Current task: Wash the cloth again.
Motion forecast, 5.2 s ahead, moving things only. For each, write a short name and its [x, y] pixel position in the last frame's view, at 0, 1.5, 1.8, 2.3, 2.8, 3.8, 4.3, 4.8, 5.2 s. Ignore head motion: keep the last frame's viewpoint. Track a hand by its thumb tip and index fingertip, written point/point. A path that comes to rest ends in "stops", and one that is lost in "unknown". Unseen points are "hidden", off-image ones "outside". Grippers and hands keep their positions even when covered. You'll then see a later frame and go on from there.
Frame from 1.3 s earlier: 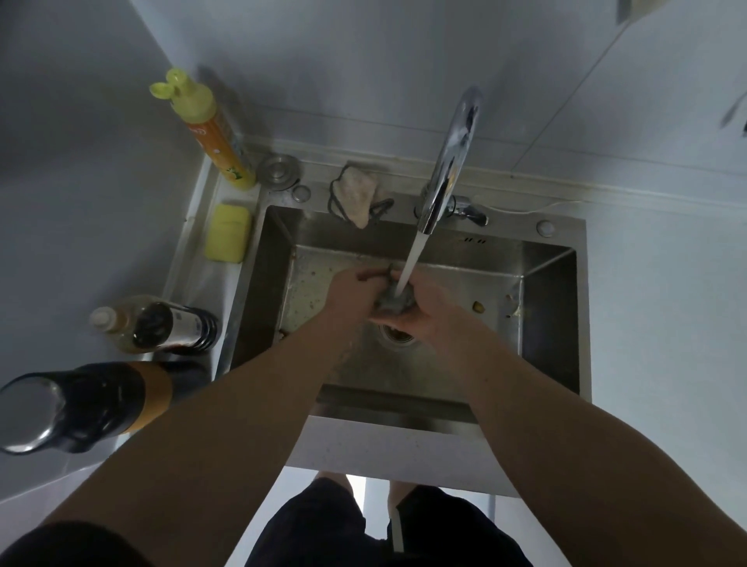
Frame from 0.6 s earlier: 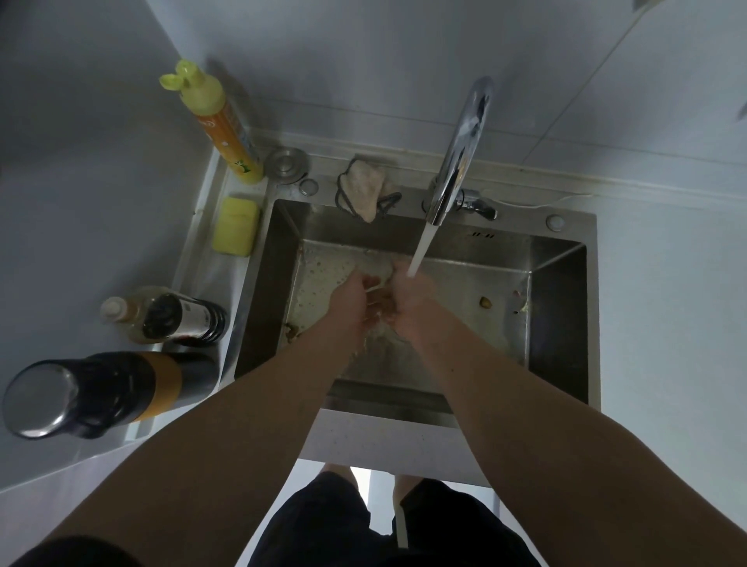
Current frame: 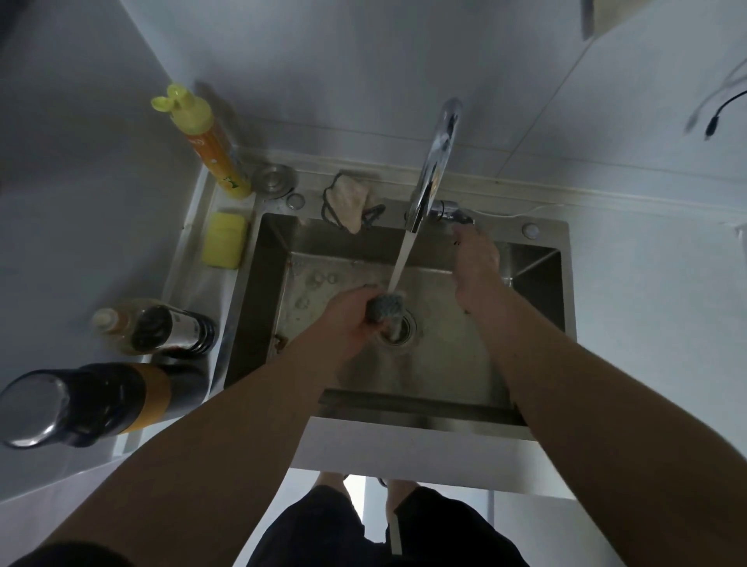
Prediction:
blue-green cleaning cloth: [385, 309] [392, 307] [397, 291] [412, 292] [413, 297] [444, 291] [499, 274] [550, 339] [598, 387]
left hand: [383, 297]/[390, 299] [333, 290]/[325, 273] [364, 298]/[369, 305] [362, 284]/[361, 273] [338, 294]/[334, 277] [430, 286]/[427, 282] [438, 274]/[440, 286] [519, 295]/[514, 298] [574, 326]/[572, 332]
right hand: [457, 223]/[466, 225] [391, 265]/[387, 284] [404, 266]/[395, 272] [402, 278]/[395, 280] [414, 286]/[418, 291] [459, 287]/[455, 289] [545, 242]/[555, 227] [635, 354]/[640, 329] [678, 416]/[685, 392]

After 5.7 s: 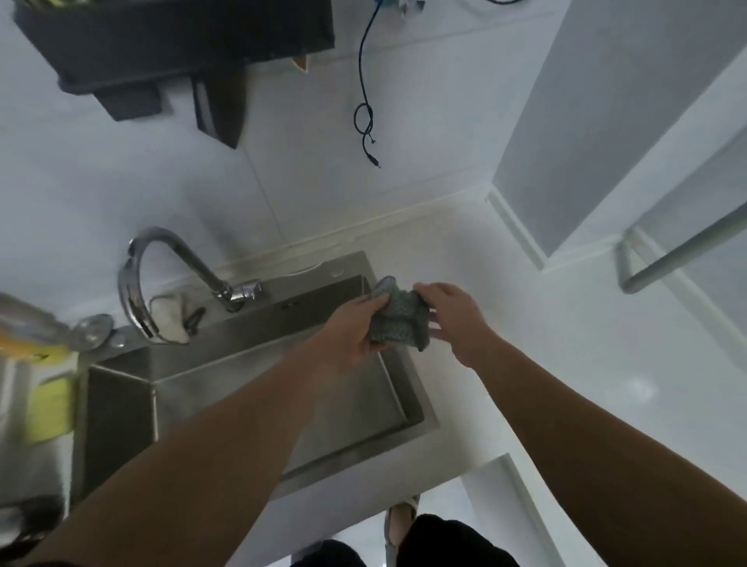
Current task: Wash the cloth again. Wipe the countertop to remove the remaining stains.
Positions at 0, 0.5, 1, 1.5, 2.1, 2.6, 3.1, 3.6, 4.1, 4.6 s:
blue-green cleaning cloth: [400, 316] [412, 321] [406, 316] [389, 268] [381, 245] [389, 257] [429, 230] [468, 218] [416, 251] [494, 235]
left hand: [385, 299]/[394, 300] [402, 315]/[394, 307] [395, 316]/[388, 306] [356, 279]/[361, 273] [359, 259]/[355, 261] [368, 253]/[355, 249] [388, 257]/[363, 251] [387, 258]/[359, 253] [379, 256]/[359, 252] [382, 262]/[362, 255]
right hand: [415, 286]/[416, 295] [412, 293]/[413, 306] [411, 300]/[414, 296] [402, 272]/[403, 269] [362, 265]/[366, 240] [373, 280]/[371, 253] [411, 246]/[418, 225] [451, 230]/[458, 214] [396, 268]/[399, 247] [473, 242]/[491, 227]

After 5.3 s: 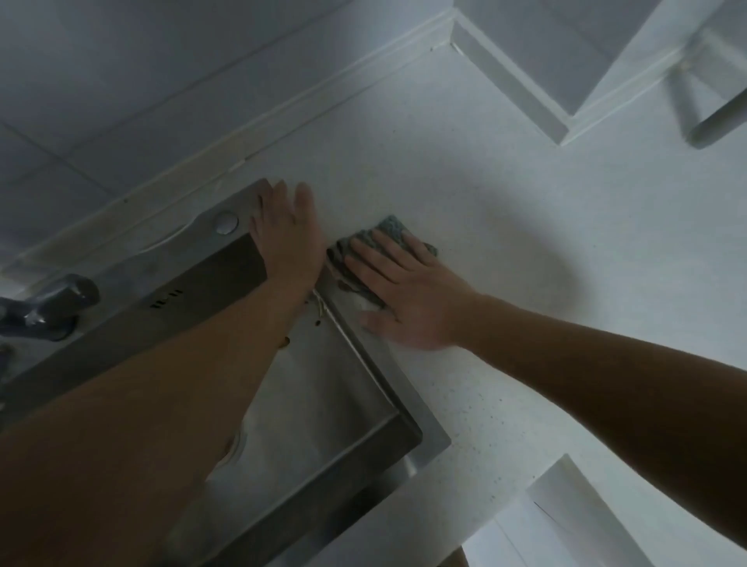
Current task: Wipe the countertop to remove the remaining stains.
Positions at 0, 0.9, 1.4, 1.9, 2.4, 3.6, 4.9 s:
blue-green cleaning cloth: [377, 254] [416, 220] [425, 338] [466, 305] [496, 211] [587, 175] [531, 314]
left hand: [298, 190]/[286, 184] [353, 207]/[332, 193] [380, 243]/[372, 223] [425, 256]/[399, 225] [446, 253]/[406, 212] [449, 253]/[411, 208] [496, 262]/[470, 221]
right hand: [359, 310]/[352, 252] [375, 259]/[389, 206] [392, 398]/[392, 333] [419, 341]/[421, 288] [457, 242]/[461, 197] [547, 199]/[557, 157] [485, 347]/[503, 287]

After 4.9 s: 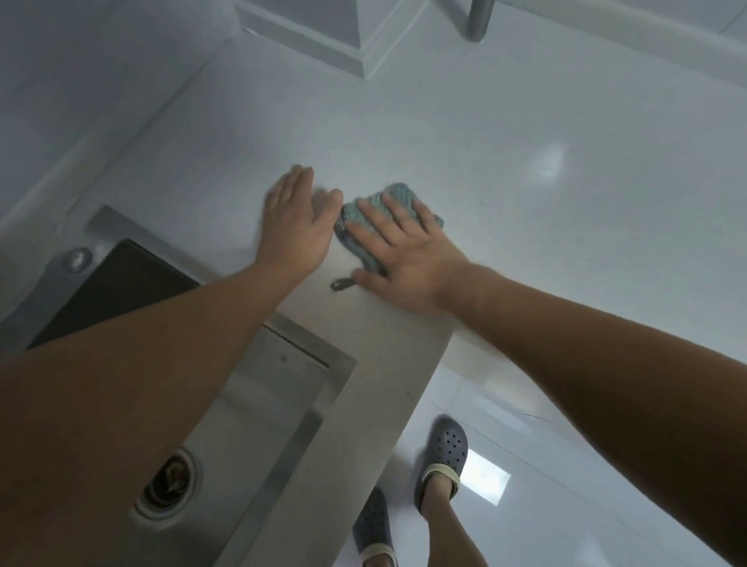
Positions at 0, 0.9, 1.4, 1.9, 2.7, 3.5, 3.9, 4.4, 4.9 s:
blue-green cleaning cloth: [383, 222] [430, 39] [419, 50] [439, 16] [439, 14] [530, 33] [521, 48] [528, 66] [514, 126]
left hand: [332, 190]/[305, 167] [357, 134]/[318, 110] [358, 137]/[319, 111] [358, 135]/[319, 112] [395, 123]/[370, 87] [395, 128]/[371, 95] [398, 121]/[372, 92] [405, 112]/[368, 82] [386, 111]/[368, 94]
right hand: [355, 267]/[353, 211] [385, 66]/[411, 29] [376, 80]/[402, 40] [398, 36]/[428, 4] [399, 38]/[431, 1] [502, 57]/[513, 23] [479, 67]/[504, 39] [498, 71]/[508, 50] [456, 142]/[492, 108]

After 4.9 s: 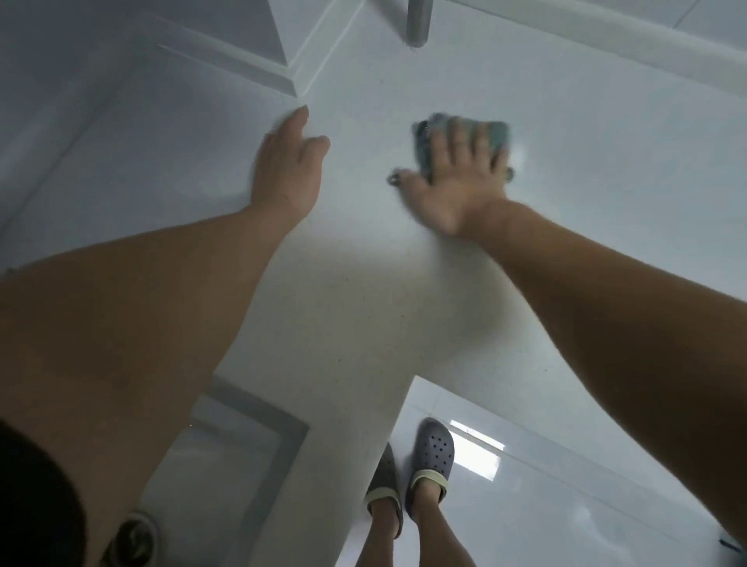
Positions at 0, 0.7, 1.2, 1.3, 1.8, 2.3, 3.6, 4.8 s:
blue-green cleaning cloth: [461, 145] [424, 317] [474, 255] [475, 219] [505, 80] [527, 39] [512, 339] [589, 57]
left hand: [319, 139]/[301, 116] [350, 258]/[339, 215] [420, 192]/[389, 163] [428, 168]/[395, 142] [462, 119]/[424, 92] [465, 126]/[430, 94] [488, 239]/[466, 204] [533, 122]/[501, 92]
right hand: [400, 169]/[437, 124] [391, 380]/[393, 308] [446, 291]/[438, 243] [445, 254]/[440, 205] [472, 106]/[475, 67] [497, 53]/[499, 21] [477, 381]/[483, 316] [554, 77]/[561, 44]

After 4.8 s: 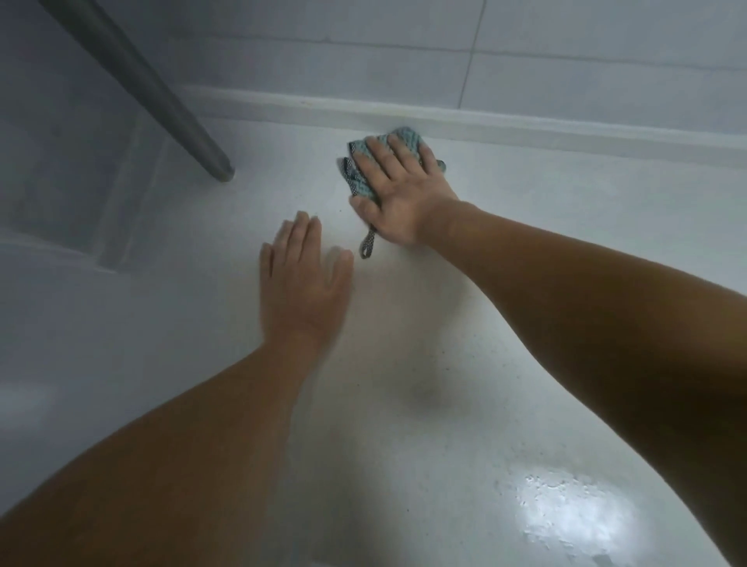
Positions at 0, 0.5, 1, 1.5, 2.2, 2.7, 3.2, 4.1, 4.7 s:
blue-green cleaning cloth: [385, 160] [525, 176] [418, 218] [498, 268] [419, 431] [469, 513] [712, 464] [524, 191] [718, 205]
left hand: [340, 250]/[310, 217] [335, 255]/[309, 220] [336, 254]/[307, 218] [338, 252]/[309, 222] [365, 402]/[352, 348] [390, 479]/[375, 416] [452, 404]/[417, 347] [467, 275]/[417, 227] [462, 274]/[422, 232]
right hand: [355, 193]/[360, 149] [483, 196]/[506, 155] [380, 252]/[392, 199] [448, 288]/[476, 238] [374, 468]/[388, 397] [423, 541]/[446, 468] [650, 458]/[699, 419] [491, 221]/[497, 170] [661, 217]/[692, 176]

